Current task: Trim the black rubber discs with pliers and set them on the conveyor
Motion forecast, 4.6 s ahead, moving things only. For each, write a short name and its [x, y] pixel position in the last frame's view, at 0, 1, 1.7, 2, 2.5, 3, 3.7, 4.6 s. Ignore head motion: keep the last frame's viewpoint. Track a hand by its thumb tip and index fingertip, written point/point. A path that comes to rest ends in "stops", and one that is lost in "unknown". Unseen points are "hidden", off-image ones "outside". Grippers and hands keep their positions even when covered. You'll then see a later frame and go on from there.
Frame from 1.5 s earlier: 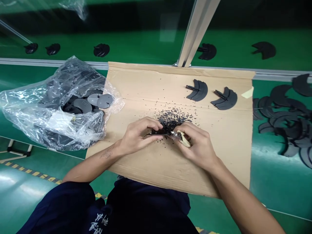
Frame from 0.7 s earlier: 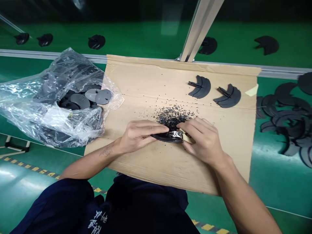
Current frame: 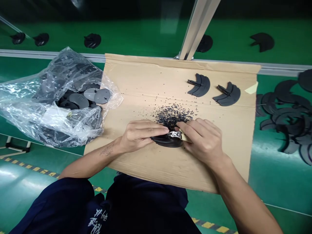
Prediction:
cream-handled cutting pliers: [178, 135] [179, 128] [175, 131] [179, 130] [179, 146] [199, 126] [195, 131] [189, 133]
black disc assembly: [166, 140] [140, 90] [128, 42] stops
black crescent piece with stem: [205, 44] [205, 44] [205, 44] [175, 42] [167, 134] [177, 131] [177, 138] [171, 134]
black rubber disc: [102, 96] [102, 96] [102, 96] [102, 96] [102, 96] [104, 95] [166, 131] [162, 130]
left hand: [161, 136]/[172, 131] [137, 75]/[144, 81] [201, 33]/[197, 29] [182, 28]/[177, 26] [164, 133]/[164, 132] [108, 101]/[106, 86] [169, 126]/[172, 112] [168, 128]/[172, 118]
right hand: [180, 126]/[177, 124] [189, 125]/[183, 124] [183, 131]/[180, 130] [185, 129]/[183, 130] [179, 135]/[170, 134] [181, 122]/[187, 125] [178, 130]/[180, 131] [171, 129]/[175, 129]

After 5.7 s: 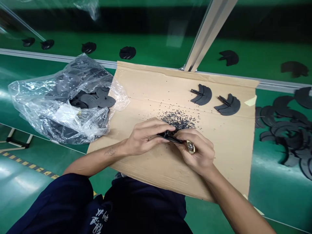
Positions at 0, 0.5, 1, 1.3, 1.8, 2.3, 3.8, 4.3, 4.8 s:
cream-handled cutting pliers: [190, 147] [188, 147] [190, 146] [195, 138] [179, 140] [184, 137] [188, 130] [182, 135] [181, 136]
black crescent piece with stem: [173, 138] [172, 139] [169, 140] [168, 134] [166, 139] [165, 140] [169, 129] [168, 137] [168, 139]
black rubber disc: [165, 135] [163, 137] [159, 138] [157, 132] [160, 137] [158, 139] [159, 126] [160, 133] [160, 136]
left hand: [169, 140]/[178, 129] [167, 139]/[175, 132] [171, 145]/[176, 133] [167, 138]/[171, 126] [168, 144]/[173, 136] [169, 146]/[172, 136] [157, 124]/[168, 120] [160, 130]/[172, 128] [163, 134]/[173, 131]
right hand: [175, 141]/[174, 139] [174, 141]/[174, 142] [172, 141]/[173, 140] [178, 134]/[179, 132] [176, 136]/[173, 134] [180, 134]/[178, 133] [180, 134]/[185, 117] [181, 137]/[179, 123] [182, 136]/[178, 124]

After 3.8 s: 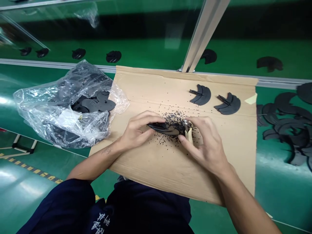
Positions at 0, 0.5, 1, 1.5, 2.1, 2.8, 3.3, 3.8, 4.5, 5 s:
cream-handled cutting pliers: [188, 131] [181, 136] [180, 137] [184, 136] [181, 134] [185, 131] [185, 134] [185, 131] [189, 139] [208, 124]
black crescent piece with stem: [168, 130] [168, 138] [169, 140] [171, 142] [170, 141] [169, 127] [158, 56] [144, 55] stops
black rubber disc: [158, 127] [160, 134] [160, 137] [160, 139] [161, 139] [158, 126] [154, 56] [142, 55] stops
black crescent piece with stem: [210, 56] [210, 56] [210, 56] [210, 56] [210, 56] [210, 56] [210, 56] [210, 56] [169, 131] [183, 130]
black rubber disc: hidden hidden hidden hidden hidden hidden hidden hidden [101, 103] [120, 99]
left hand: [156, 125]/[166, 120] [159, 131]/[171, 129] [162, 135]/[172, 131] [163, 141]/[173, 131] [164, 141]/[175, 130] [159, 127]/[165, 122] [152, 58]/[156, 53] unknown
right hand: [180, 134]/[183, 118] [181, 137]/[178, 124] [182, 137]/[177, 125] [182, 138]/[181, 125] [182, 133]/[181, 122] [185, 131]/[185, 120] [186, 136]/[186, 126] [188, 134]/[185, 124] [181, 135]/[179, 135] [189, 126]/[192, 120]

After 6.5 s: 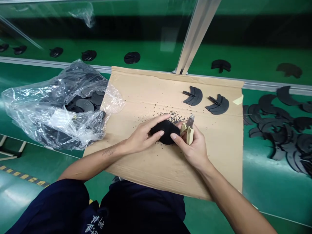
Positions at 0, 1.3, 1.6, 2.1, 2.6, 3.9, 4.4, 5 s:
cream-handled cutting pliers: [188, 129] [179, 145] [178, 145] [178, 143] [181, 139] [175, 149] [179, 136] [174, 138]
black crescent piece with stem: [169, 135] [166, 140] [165, 140] [163, 140] [163, 138] [159, 148] [160, 135] [160, 138]
black rubber disc: [160, 131] [157, 137] [157, 138] [153, 138] [156, 136] [149, 149] [150, 134] [151, 137]
left hand: [164, 132]/[171, 115] [160, 139]/[168, 133] [160, 140]/[168, 133] [164, 144]/[167, 132] [153, 130]/[167, 134] [162, 143]/[164, 143] [162, 141]/[164, 131] [160, 140]/[165, 132]
right hand: [170, 132]/[178, 130] [168, 141]/[168, 140] [168, 142]/[167, 141] [168, 141]/[167, 141] [165, 139]/[169, 138] [167, 144]/[164, 145] [172, 135]/[169, 131] [173, 135]/[169, 132]

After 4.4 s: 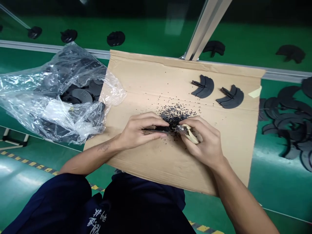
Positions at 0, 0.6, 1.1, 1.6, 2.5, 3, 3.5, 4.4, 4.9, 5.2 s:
cream-handled cutting pliers: [187, 132] [180, 134] [181, 135] [180, 136] [181, 141] [185, 131] [182, 135] [182, 137] [181, 129] [185, 128]
black crescent piece with stem: [166, 131] [165, 133] [166, 134] [166, 136] [168, 132] [170, 134] [170, 139] [171, 141] [167, 134] [168, 125]
black rubber disc: [155, 130] [156, 133] [157, 133] [157, 134] [159, 130] [160, 132] [161, 136] [162, 138] [159, 134] [157, 125]
left hand: [167, 137]/[171, 126] [165, 136]/[172, 127] [165, 138]/[173, 129] [165, 139]/[173, 131] [164, 131]/[167, 127] [160, 129]/[171, 124] [161, 133]/[173, 130] [165, 137]/[173, 133] [166, 139]/[176, 131] [165, 130]/[167, 124]
right hand: [179, 131]/[176, 127] [179, 130]/[175, 127] [180, 129]/[177, 125] [179, 132]/[175, 132] [176, 136]/[174, 136] [187, 126]/[181, 124] [184, 128]/[179, 126] [183, 129]/[180, 128] [187, 126]/[181, 123] [189, 125]/[184, 121]

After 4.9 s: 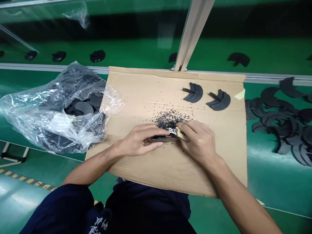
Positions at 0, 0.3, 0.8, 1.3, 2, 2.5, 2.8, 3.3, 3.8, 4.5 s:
cream-handled cutting pliers: [176, 133] [180, 131] [177, 132] [177, 133] [196, 131] [197, 123] [197, 123] [196, 123] [196, 127] [193, 128]
black crescent piece with stem: [164, 138] [164, 129] [148, 49] [153, 66] hidden hidden hidden hidden hidden hidden
black rubber disc: [156, 138] [153, 130] [141, 51] hidden hidden hidden hidden hidden hidden hidden
black crescent piece with stem: [173, 58] [173, 58] [173, 58] [175, 63] [167, 107] [176, 132] [176, 130] [176, 133] [178, 135] [173, 136]
black rubber disc: hidden hidden hidden hidden hidden hidden [99, 93] [129, 114] [163, 131] [163, 130]
left hand: [163, 142]/[171, 134] [161, 133]/[162, 128] [143, 57]/[145, 47] [185, 59]/[184, 55] [165, 95]/[173, 103] [118, 103]/[115, 107] [102, 98]/[96, 88] [123, 108]/[124, 95] [168, 129]/[169, 122] [170, 127]/[168, 127]
right hand: [181, 129]/[176, 126] [183, 128]/[179, 124] [182, 131]/[179, 130] [182, 133]/[180, 131] [187, 126]/[184, 112] [178, 123]/[184, 123] [179, 121]/[184, 121] [180, 124]/[185, 124] [179, 127]/[184, 128] [176, 131]/[181, 130]

